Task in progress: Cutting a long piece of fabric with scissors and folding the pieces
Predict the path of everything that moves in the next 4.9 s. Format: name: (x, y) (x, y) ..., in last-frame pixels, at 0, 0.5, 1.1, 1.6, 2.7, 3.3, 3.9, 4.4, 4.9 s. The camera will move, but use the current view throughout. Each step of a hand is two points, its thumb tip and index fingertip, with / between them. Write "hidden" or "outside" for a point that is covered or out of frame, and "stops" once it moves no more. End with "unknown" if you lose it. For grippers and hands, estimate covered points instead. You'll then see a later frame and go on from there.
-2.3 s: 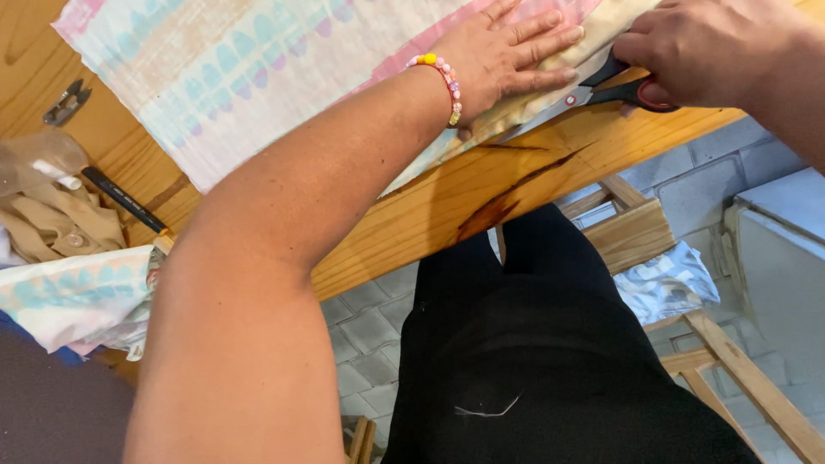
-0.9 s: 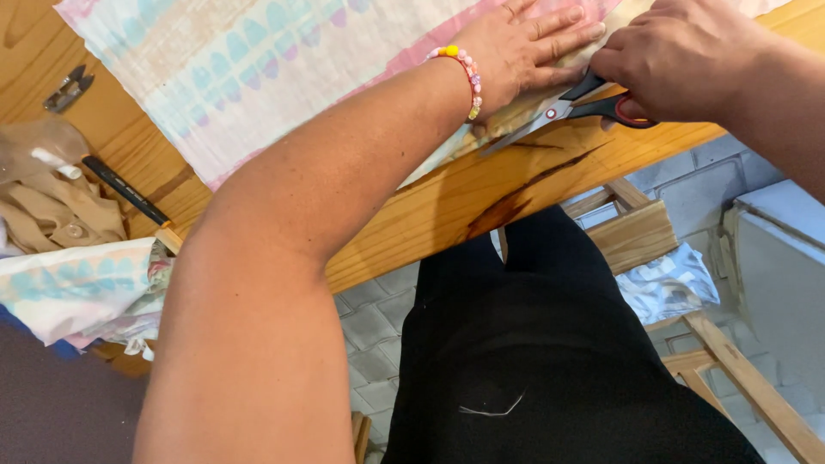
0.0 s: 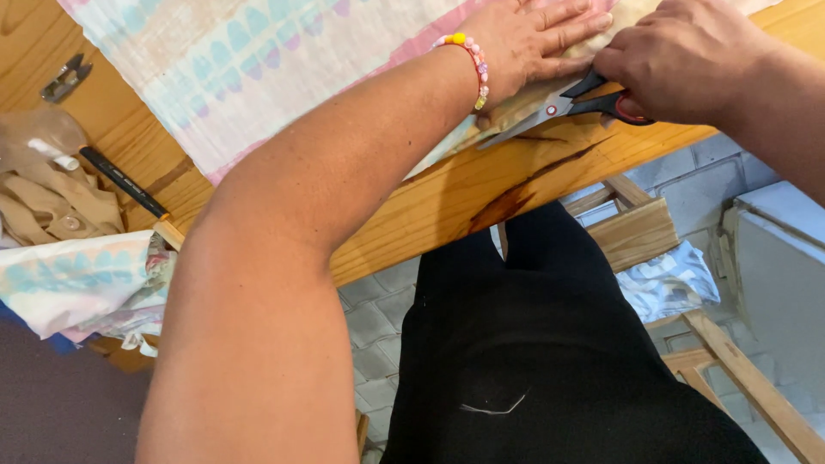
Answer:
scissors with black and red handles: (559, 107) (557, 105) (558, 103) (561, 105) (559, 105) (544, 114) (534, 119) (525, 126) (510, 132)
long pastel striped fabric: (335, 39) (380, 46) (378, 43) (377, 54) stops
left hand: (477, 124)/(593, 63) (479, 167)/(457, 117) (431, 116)/(434, 129) (465, 148)/(501, 116) (444, 174)/(498, 107) (437, 188)/(498, 111) (439, 193)/(496, 111) (436, 201)/(495, 111) (433, 203)/(494, 109)
right hand: (631, 104)/(629, 72) (625, 101)/(630, 72) (618, 104)/(624, 71) (626, 111)/(631, 72) (627, 97)/(633, 72) (603, 101)/(610, 82) (594, 109)/(600, 87) (584, 123)/(587, 94) (567, 131)/(570, 100)

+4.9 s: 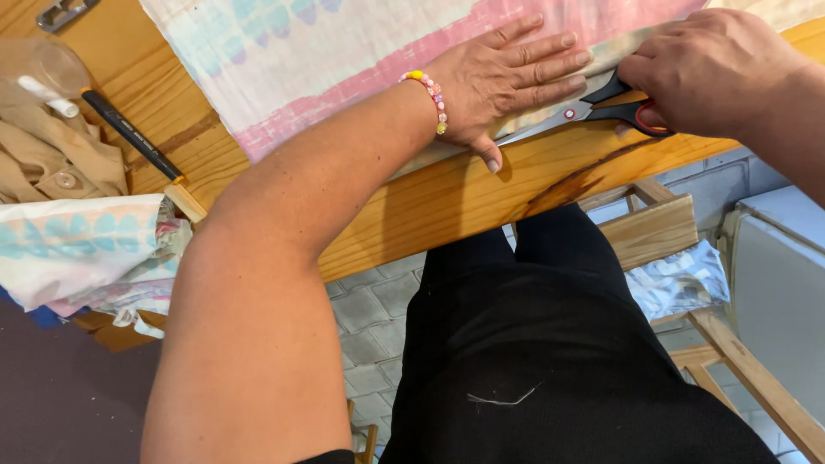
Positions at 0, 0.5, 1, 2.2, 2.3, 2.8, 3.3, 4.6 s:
scissors with black and red handles: (577, 112) (567, 117) (552, 123) (527, 127) (527, 126) (525, 131) (519, 132) (481, 147)
left hand: (504, 183)/(581, 83) (500, 183)/(581, 82) (495, 184)/(579, 78) (411, 213)/(483, 118) (408, 211)/(476, 109) (403, 212)/(471, 109) (401, 214)/(471, 109) (393, 218)/(472, 110)
right hand: (644, 114)/(654, 81) (631, 113)/(640, 87) (615, 120)/(622, 94) (585, 133)/(592, 97) (585, 134)/(593, 95) (581, 140)/(589, 102) (577, 138)/(584, 106) (533, 149)/(543, 124)

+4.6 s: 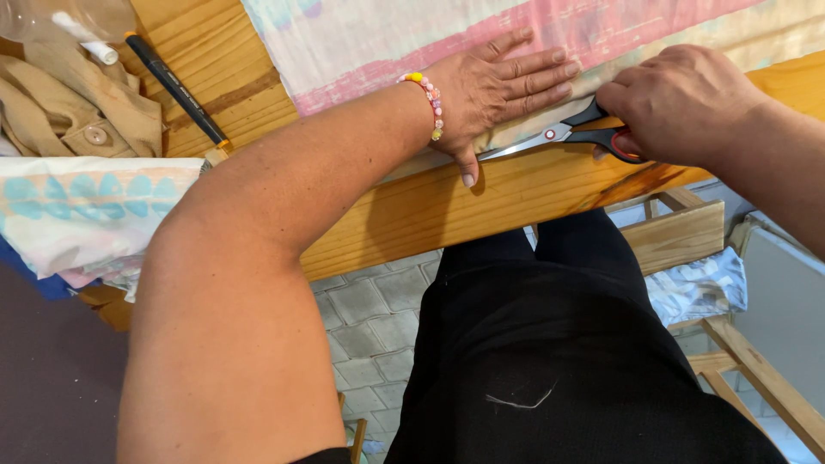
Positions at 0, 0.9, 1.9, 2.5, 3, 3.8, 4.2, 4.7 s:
scissors with black and red handles: (558, 133) (536, 138) (510, 144) (507, 145) (505, 145) (481, 154) (469, 158) (456, 164)
left hand: (475, 199)/(570, 90) (472, 198)/(568, 87) (464, 200)/(561, 83) (404, 220)/(461, 134) (392, 221)/(453, 126) (388, 228)/(453, 128) stops
right hand: (618, 138)/(633, 111) (596, 135)/(602, 111) (567, 132)/(570, 120) (559, 147)/(566, 119) (559, 149)/(568, 121) (531, 162)/(534, 127) (517, 159)/(522, 131) (503, 167)/(510, 139)

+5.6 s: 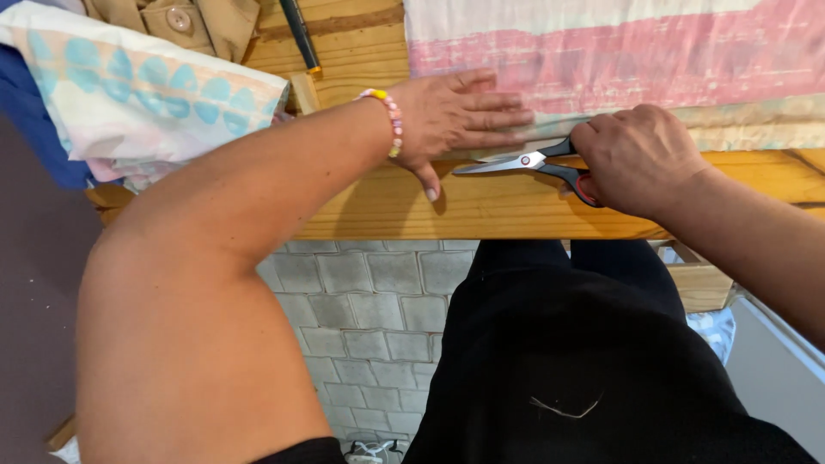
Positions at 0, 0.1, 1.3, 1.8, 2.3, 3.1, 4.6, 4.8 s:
scissors with black and red handles: (532, 160) (529, 161) (505, 157) (493, 157) (482, 159) (467, 162) (654, 202) outside
left hand: (441, 210)/(527, 139) (421, 207)/(506, 140) (438, 116)/(504, 107) (440, 119)/(504, 107) (435, 117)/(505, 104) (436, 116)/(504, 106) (450, 135)/(507, 99) (434, 136)/(502, 111)
right hand: (583, 174)/(596, 150) (580, 175)/(591, 148) (548, 178)/(567, 149) (536, 178)/(555, 148) (523, 179)/(542, 150) (509, 182)/(524, 153) (672, 249)/(696, 245) outside

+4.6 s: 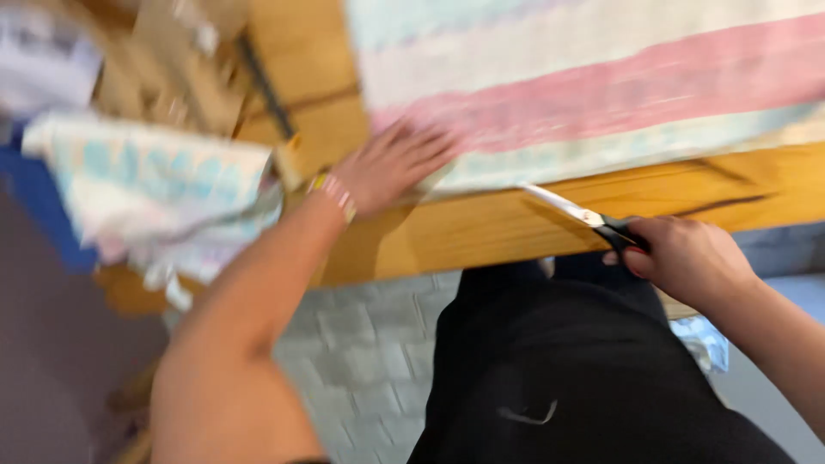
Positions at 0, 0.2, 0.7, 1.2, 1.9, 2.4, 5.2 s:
scissors with black and red handles: (596, 220) (777, 200) outside outside outside outside outside
long pastel striped fabric: (593, 58) (593, 58) (593, 58) outside outside outside outside
left hand: (413, 185)/(454, 151) (400, 188)/(451, 162) (481, 224)/(504, 147) outside outside outside outside
right hand: (619, 259)/(639, 253) (768, 258)/(776, 264) outside outside outside outside (796, 218)/(791, 202)

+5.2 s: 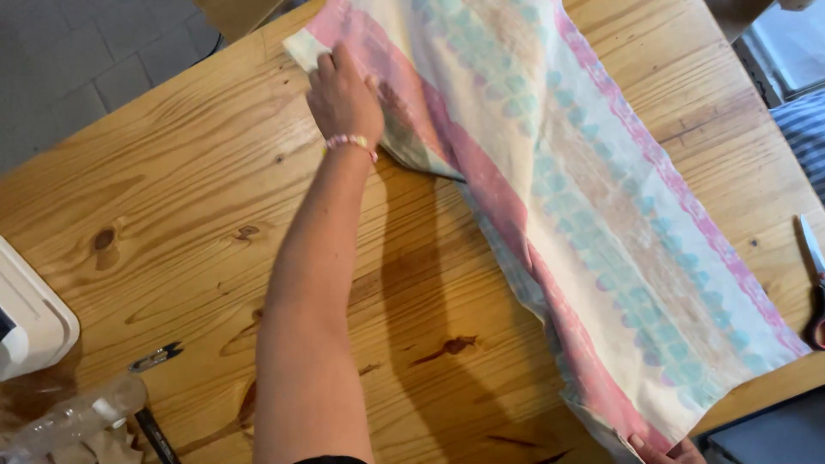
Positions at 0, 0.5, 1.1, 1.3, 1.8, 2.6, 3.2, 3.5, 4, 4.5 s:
long pastel striped fabric: (567, 193) (599, 228) (646, 262) (616, 250) (609, 239) (528, 124) (547, 106) (564, 195) (569, 231) (520, 420)
left hand: (367, 81)/(347, 53) (548, 342)/(566, 379) (527, 375)/(526, 388) (555, 385)/(537, 377) (541, 389)/(531, 389) (468, 194)/(434, 177) (445, 222)/(437, 218) (539, 394)/(532, 384) (566, 441)/(553, 430) outside
right hand: (634, 441)/(630, 419) (670, 436)/(634, 426) outside (727, 362)/(729, 343) (728, 321)/(739, 309) (569, 213)/(575, 189) (635, 207)/(638, 193) (719, 306)/(714, 296) (739, 326)/(769, 318) unknown

